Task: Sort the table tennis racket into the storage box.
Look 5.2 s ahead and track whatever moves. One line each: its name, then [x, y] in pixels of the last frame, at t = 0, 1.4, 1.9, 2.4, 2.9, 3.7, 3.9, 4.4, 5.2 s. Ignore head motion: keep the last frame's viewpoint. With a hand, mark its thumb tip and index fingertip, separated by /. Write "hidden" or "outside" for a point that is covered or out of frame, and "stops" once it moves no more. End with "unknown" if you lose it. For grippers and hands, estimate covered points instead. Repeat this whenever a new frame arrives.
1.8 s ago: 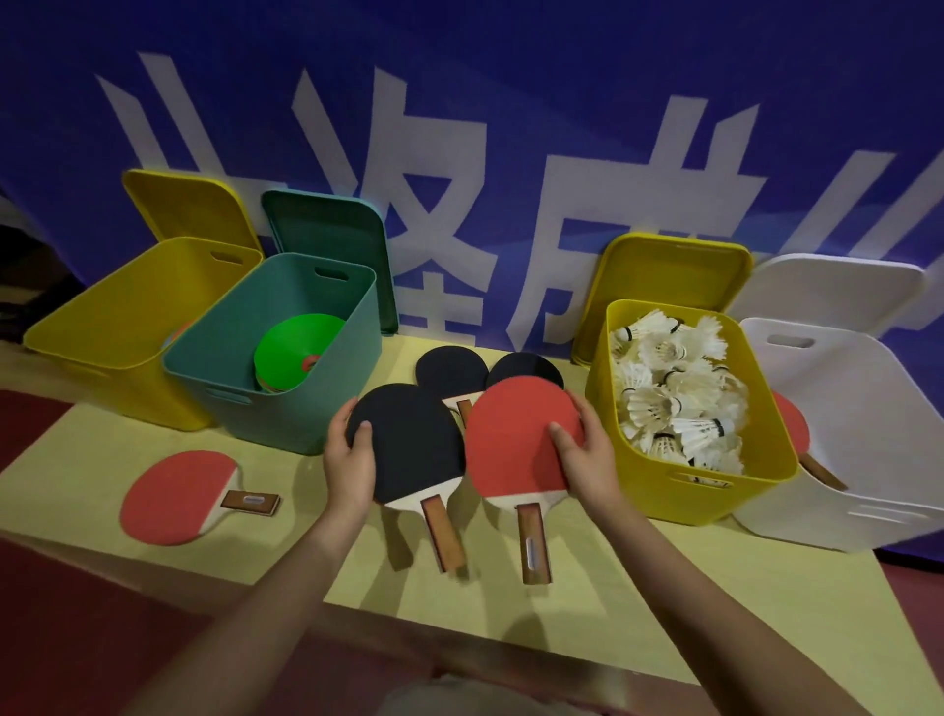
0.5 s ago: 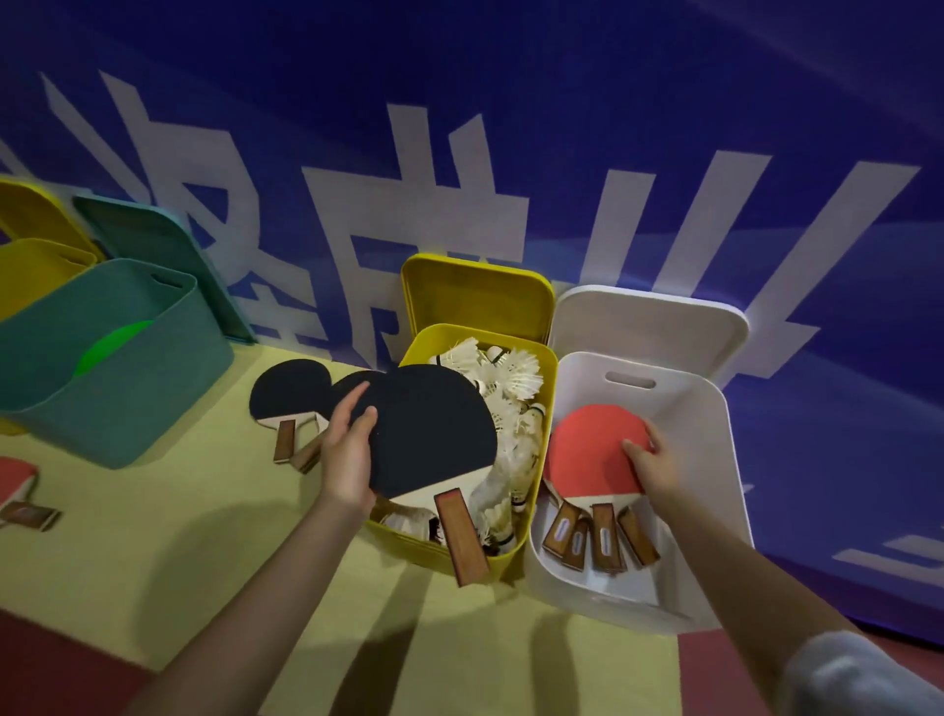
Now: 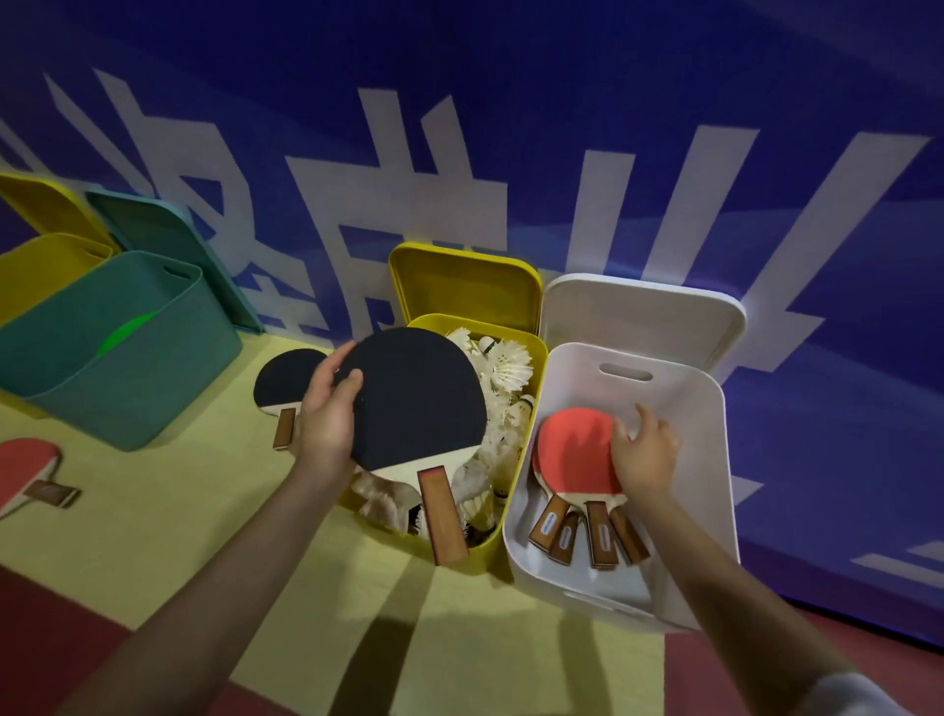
black table tennis racket: [415, 409] [583, 461] stops
black table tennis racket: [286, 384] [286, 384] [286, 384] [286, 384] [286, 384] [292, 385] [283, 374] [257, 309] [443, 404]
black table tennis racket: [348, 389] [348, 389] [348, 389] [348, 389] [340, 395] [368, 401] [347, 381] [342, 317] [641, 451]
left hand: [356, 372]/[354, 343] [344, 425]/[354, 409] [344, 413]/[360, 404] [217, 394]/[234, 388] [221, 346]/[230, 341] [271, 366]/[273, 358] [266, 352]/[263, 335] [226, 276]/[227, 250] [397, 372]/[386, 338]
right hand: [616, 422]/[638, 408] [598, 450]/[625, 441] [521, 382]/[515, 373] [281, 342]/[282, 332] [343, 394]/[365, 388] [371, 398]/[390, 410] [350, 375]/[386, 362] [364, 322]/[394, 288] [677, 434]/[702, 402]

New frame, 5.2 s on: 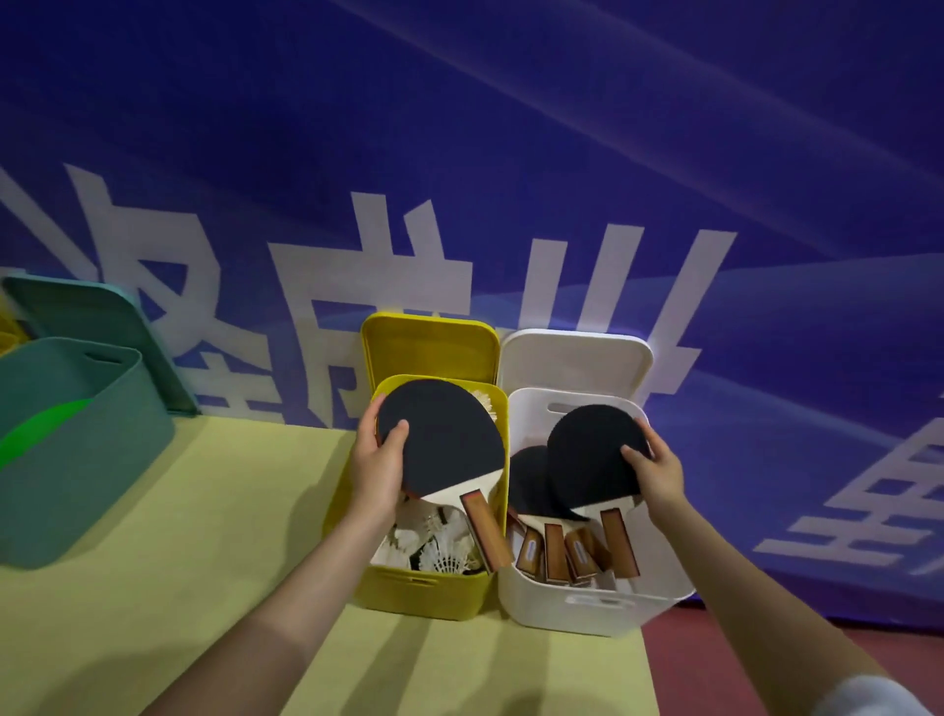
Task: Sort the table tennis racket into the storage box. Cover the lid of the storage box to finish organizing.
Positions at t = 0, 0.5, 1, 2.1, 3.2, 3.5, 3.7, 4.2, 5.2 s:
black table tennis racket: [441, 444] [477, 437] [547, 442] [592, 477] stops
black table tennis racket: [599, 465] [553, 486] [601, 485] hidden hidden hidden hidden hidden hidden
red table tennis racket: outside outside outside outside outside [16, 645] [75, 594] [277, 451] [554, 477]
left hand: [401, 419]/[387, 391] [442, 408]/[435, 382] [520, 401]/[513, 378] [284, 465]/[292, 452] outside outside [14, 548]/[22, 535] [215, 370]/[243, 378] [359, 451]/[364, 426]
right hand: [624, 445]/[636, 419] [573, 467]/[579, 445] [579, 422]/[581, 401] [413, 411]/[406, 394] outside [33, 607]/[78, 600] [103, 566]/[131, 547] [311, 444]/[324, 421] [572, 491]/[591, 489]

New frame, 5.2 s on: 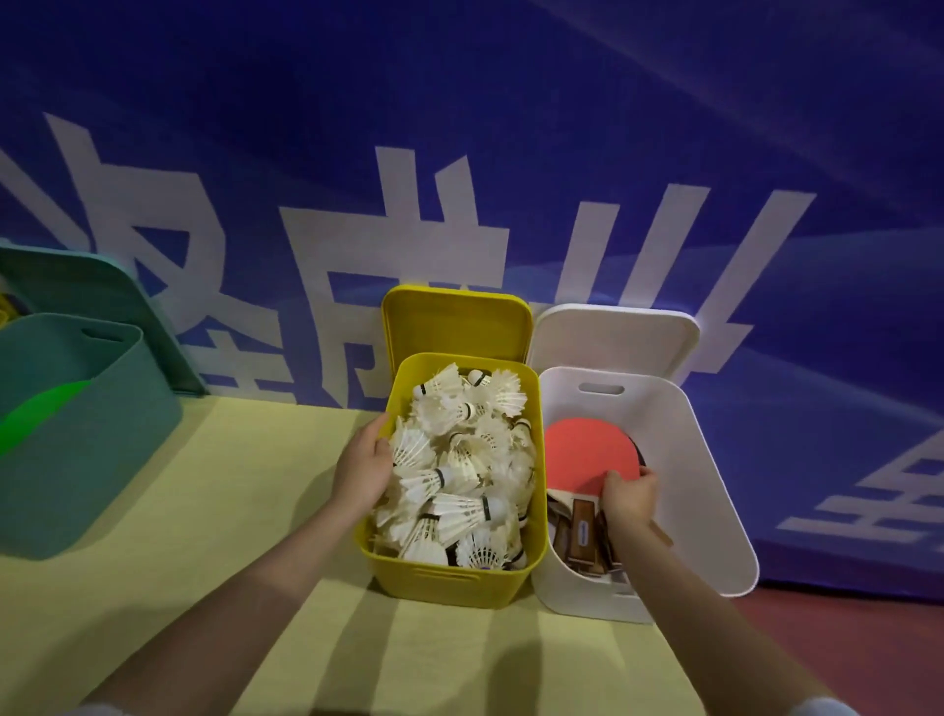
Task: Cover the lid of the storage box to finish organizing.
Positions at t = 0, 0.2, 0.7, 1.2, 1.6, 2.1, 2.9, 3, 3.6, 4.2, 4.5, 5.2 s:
white box lid: [614, 340] [614, 340] [614, 340] [607, 352] [637, 323] [658, 420] [638, 466] [641, 470] [634, 472] [622, 479] [623, 474] [616, 498]
left hand: [385, 436]/[388, 408] [390, 431]/[390, 411] [453, 375]/[457, 353] [566, 317]/[575, 308] [600, 265]/[608, 263] [640, 458]/[652, 447] [567, 598]/[560, 571] [585, 589]/[558, 539] [570, 499]/[569, 462] [558, 505]/[553, 469] [560, 497]/[545, 458] [576, 396]/[560, 366]
right hand: [610, 476]/[629, 473] [606, 478]/[633, 481] [635, 440]/[667, 421] [672, 324]/[668, 328] [721, 260]/[724, 267] [788, 445]/[786, 447] [776, 556]/[783, 511] [771, 550]/[765, 512] [759, 536]/[735, 519] [740, 539]/[732, 523] [736, 531]/[725, 508] [663, 417]/[673, 394]

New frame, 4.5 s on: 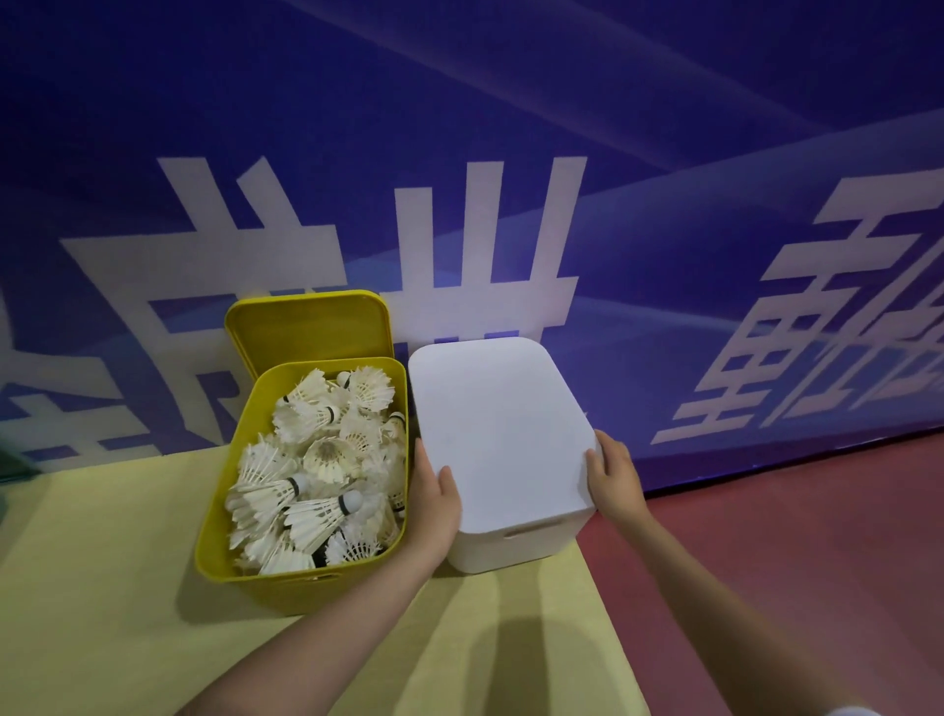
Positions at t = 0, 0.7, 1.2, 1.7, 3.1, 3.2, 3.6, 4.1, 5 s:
white box lid: [501, 431] [504, 452] [506, 457] [506, 455] [525, 422] stops
yellow box lid: [310, 329] [310, 329] [310, 329] [310, 329] [321, 323] [318, 327] [306, 323] [289, 323] [321, 466]
left hand: [444, 468]/[426, 436] [446, 372]/[428, 348] [451, 374]/[433, 352] [464, 374]/[458, 356] [265, 308]/[247, 280] [259, 307]/[250, 285] [233, 289]/[236, 290] [146, 264]/[154, 267] [228, 537]/[224, 479]
right hand: [592, 451]/[583, 436] [525, 372]/[531, 350] [535, 346]/[532, 352] [536, 348]/[530, 337] [359, 318]/[374, 290] [359, 313]/[372, 292] [344, 282]/[346, 288] [353, 261]/[347, 283] [366, 504]/[409, 491]

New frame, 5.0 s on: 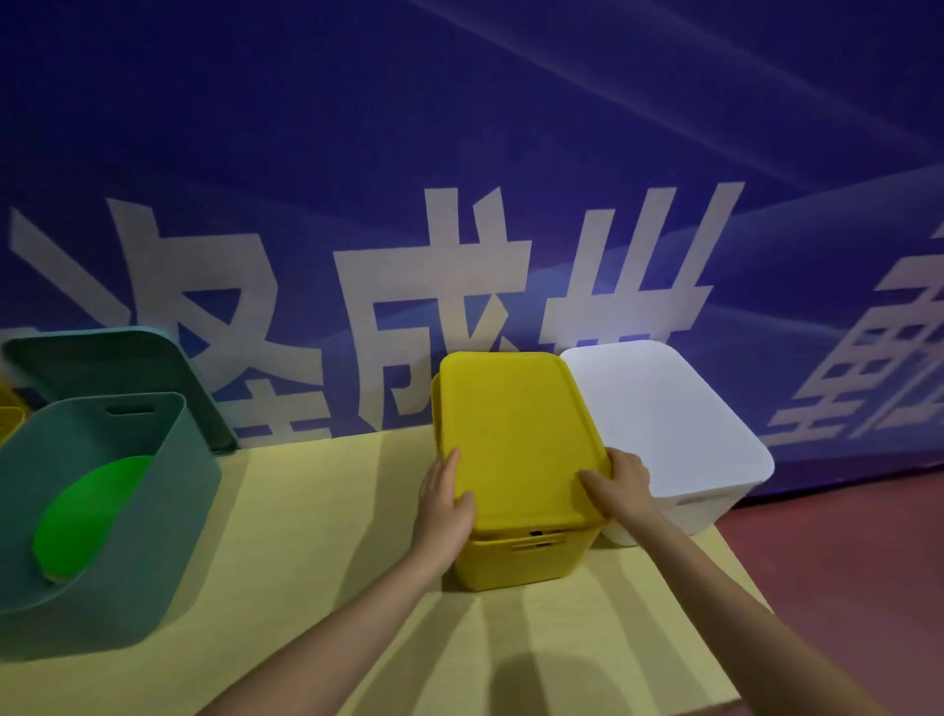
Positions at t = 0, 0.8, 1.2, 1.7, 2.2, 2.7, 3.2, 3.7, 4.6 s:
yellow box lid: [516, 440] [509, 444] [504, 452] [510, 475] [509, 455] [512, 448] [509, 448] [502, 426] [528, 412]
left hand: [470, 488]/[457, 444] [463, 429]/[445, 398] [455, 390]/[442, 364] [457, 412]/[442, 387] [489, 481]/[459, 443] [510, 499]/[494, 464] [517, 531]/[516, 498] [492, 471]/[466, 436] [181, 441]/[191, 418]
right hand: [577, 466]/[594, 463] [561, 439]/[571, 409] [527, 386]/[536, 365] [532, 410]/[544, 384] [553, 479]/[563, 440] [551, 532]/[545, 491] [559, 539]/[543, 503] [541, 471]/[542, 439] [277, 437]/[278, 421]

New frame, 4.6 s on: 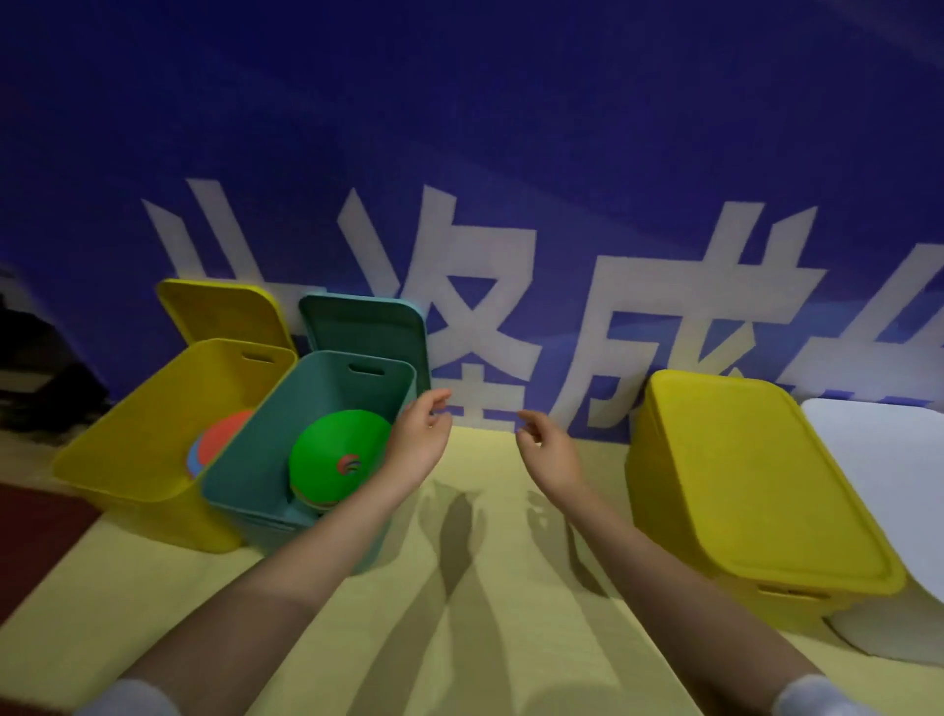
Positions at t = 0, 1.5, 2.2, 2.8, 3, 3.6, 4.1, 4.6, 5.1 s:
teal box lid: [369, 331] [360, 323] [311, 359] [340, 432] [342, 447] [318, 447] [335, 468] [344, 466] [343, 466]
left hand: [444, 414]/[451, 394] [274, 405]/[287, 383] [229, 328]/[233, 331] [221, 483]/[228, 444] [253, 473]/[241, 435] [207, 422]/[221, 399] [193, 514]/[199, 484] [212, 511]/[220, 478] [227, 496]/[219, 452]
right hand: [521, 429]/[518, 413] [379, 284]/[383, 293] [314, 356]/[320, 362] [349, 480]/[371, 447] [342, 477]/[373, 448] [335, 449]/[361, 429] [369, 464]/[392, 457] [378, 451]/[391, 449] [382, 457]/[395, 446]

